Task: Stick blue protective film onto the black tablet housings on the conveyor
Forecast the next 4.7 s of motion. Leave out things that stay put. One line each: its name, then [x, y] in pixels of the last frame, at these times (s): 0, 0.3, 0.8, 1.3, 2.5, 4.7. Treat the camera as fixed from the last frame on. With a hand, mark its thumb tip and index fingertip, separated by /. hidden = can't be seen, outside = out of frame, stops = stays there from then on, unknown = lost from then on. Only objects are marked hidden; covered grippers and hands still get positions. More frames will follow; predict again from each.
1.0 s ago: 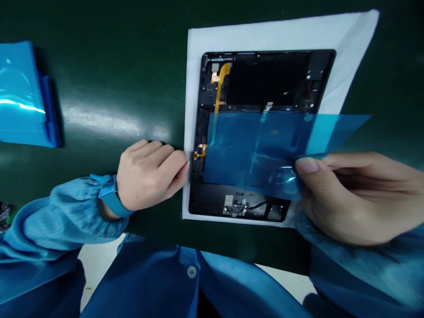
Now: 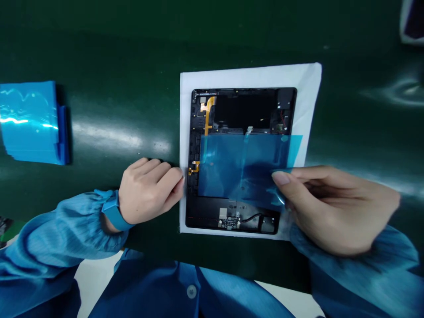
black tablet housing on white sheet: [238, 159] [238, 159] [238, 159] [238, 159] [238, 159] [159, 119]
blue protective film: [244, 168] [246, 170] [276, 192] [289, 204] [298, 218] [156, 120]
left hand: [182, 177]/[174, 180] [182, 175]/[175, 178] [218, 162]/[250, 160] [214, 154]/[240, 123] unknown
right hand: [267, 176]/[278, 174] [266, 175]/[273, 164] [322, 144]/[308, 148] [286, 171]/[273, 158] [227, 225]/[225, 186] [216, 137]/[217, 142]

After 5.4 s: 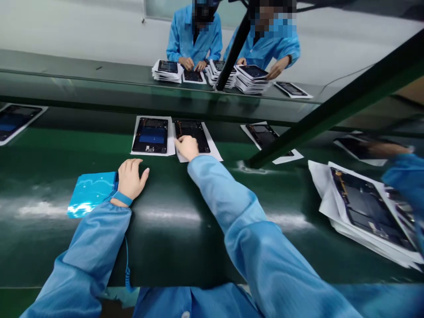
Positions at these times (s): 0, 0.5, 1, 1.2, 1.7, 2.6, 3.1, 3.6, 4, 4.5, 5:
black tablet housing on white sheet: [192, 135] [188, 139] [198, 165] [206, 197] [209, 204] [209, 204] [209, 204] [209, 204] [209, 204] [206, 205] [205, 201]
blue protective film: hidden hidden [97, 190] [95, 190] [184, 216] [118, 170] [126, 201] [175, 241] [195, 236] [212, 204] [210, 206]
left hand: [147, 169]/[143, 161] [149, 171]/[146, 164] [119, 181]/[103, 182] [115, 182]/[100, 188] [178, 213]/[168, 220] [104, 179]/[93, 185] [113, 214]/[104, 221] [180, 257]/[186, 248] [190, 228]/[187, 228] [185, 247]/[187, 241] [187, 244]/[185, 240]
right hand: [176, 141]/[181, 143] [200, 145]/[206, 144] [214, 170]/[214, 176] [229, 211]/[228, 214] [193, 250]/[195, 212] [167, 308]/[165, 308] outside [192, 257]/[183, 263] [212, 236]/[206, 234] [223, 201]/[227, 204] [219, 204]/[221, 203]

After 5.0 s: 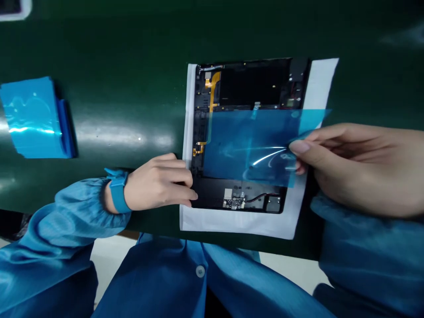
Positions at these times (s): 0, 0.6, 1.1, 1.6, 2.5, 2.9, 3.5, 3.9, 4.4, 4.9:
blue protective film: [255, 146] [254, 146] [254, 146] [253, 147] [254, 148] [253, 147] [250, 147] [249, 146] [245, 147] [256, 142]
left hand: [196, 206]/[195, 195] [198, 199]/[195, 193] [199, 200]/[195, 194] [197, 202]/[194, 194] [197, 201]/[194, 194] [197, 201]/[194, 194] [197, 201]/[194, 195] [196, 202]/[194, 194] [201, 156]/[204, 141] [243, 148]/[276, 136]
right hand: [284, 146]/[286, 143] [283, 146]/[289, 142] [282, 144]/[289, 143] [281, 146]/[288, 143] [285, 144]/[291, 145] [282, 146]/[288, 144] [280, 148]/[285, 143] [280, 144]/[281, 144] [352, 118]/[314, 146] [390, 124]/[318, 146]

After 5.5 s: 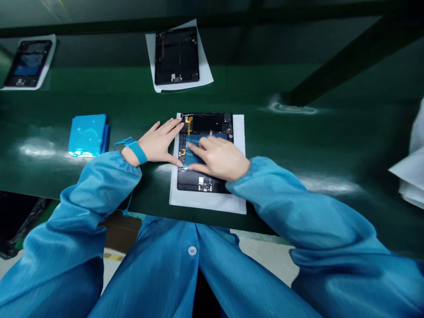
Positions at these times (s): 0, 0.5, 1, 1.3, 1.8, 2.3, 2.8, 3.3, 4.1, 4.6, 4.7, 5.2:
black tablet housing on white sheet: [205, 153] [205, 153] [205, 153] [205, 153] [205, 153] [205, 153] [204, 162] [197, 152] [228, 54] [205, 55] stops
blue protective film: [202, 152] [207, 152] [209, 152] [209, 153] [209, 151] [208, 153] [203, 159] [195, 151] [230, 51] [206, 55] stops
black tablet housing on white sheet: [177, 56] [177, 56] [177, 56] [177, 56] [177, 56] [177, 56] [177, 56] [177, 56] [141, 72] [129, 78] [127, 79] [188, 161]
left hand: [183, 164]/[184, 123] [183, 165]/[184, 122] [182, 164]/[183, 122] [183, 154]/[184, 124] [197, 113]/[196, 108] [199, 111]/[195, 112] [195, 119]/[190, 124] [186, 109]/[181, 114] unknown
right hand: [187, 169]/[189, 146] [189, 186]/[191, 163] [191, 183]/[192, 162] [217, 153]/[219, 137] [224, 174]/[220, 154] [225, 189]/[221, 167] [232, 173]/[240, 149] [225, 164]/[223, 166] [247, 63]/[253, 60] [194, 106]/[192, 106] [184, 111]/[180, 118] [206, 151]/[204, 155]

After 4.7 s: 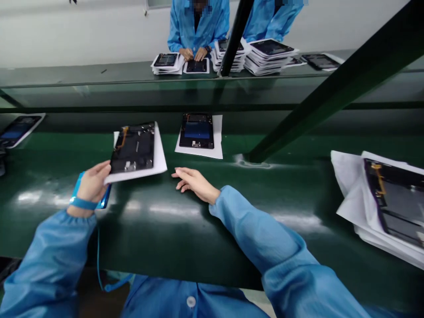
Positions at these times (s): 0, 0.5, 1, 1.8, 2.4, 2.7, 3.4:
black tablet housing on white sheet: [134, 148] [181, 211] [188, 215] [188, 211] stops
blue protective film: hidden hidden hidden [141, 216] [144, 198] [147, 196] [165, 185]
blue protective film: hidden [88, 192] [96, 188] [139, 207] [115, 202] [124, 207] [130, 198]
left hand: [114, 163]/[114, 163] [117, 196]/[111, 191] [103, 186]/[97, 191] [146, 218]/[141, 220] [101, 212]/[96, 215] [121, 221]/[118, 209] [127, 210]/[125, 211]
right hand: [175, 169]/[173, 172] [195, 202]/[195, 204] [209, 211]/[209, 202] [143, 227]/[146, 210] [154, 209]/[159, 206] [153, 206]/[159, 203] [170, 195]/[173, 193]

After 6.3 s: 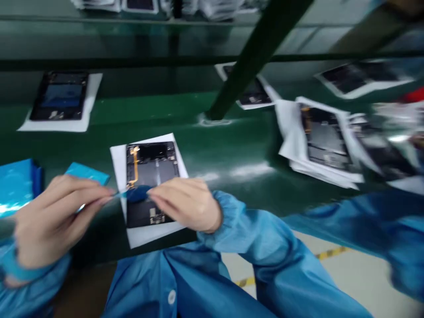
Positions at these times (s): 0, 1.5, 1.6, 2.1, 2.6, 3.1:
black tablet housing on white sheet: [152, 183] [153, 166] [153, 166] [152, 165] [154, 167] [154, 170]
blue protective film: [132, 193] [166, 174] [166, 175] [169, 175] stops
left hand: [109, 193]/[115, 185] [144, 212]/[138, 209] stops
right hand: [153, 197]/[149, 195] [168, 172]/[182, 170] [167, 172]/[183, 171] [171, 172]/[185, 171] [172, 172]/[183, 171] [176, 173]/[180, 171]

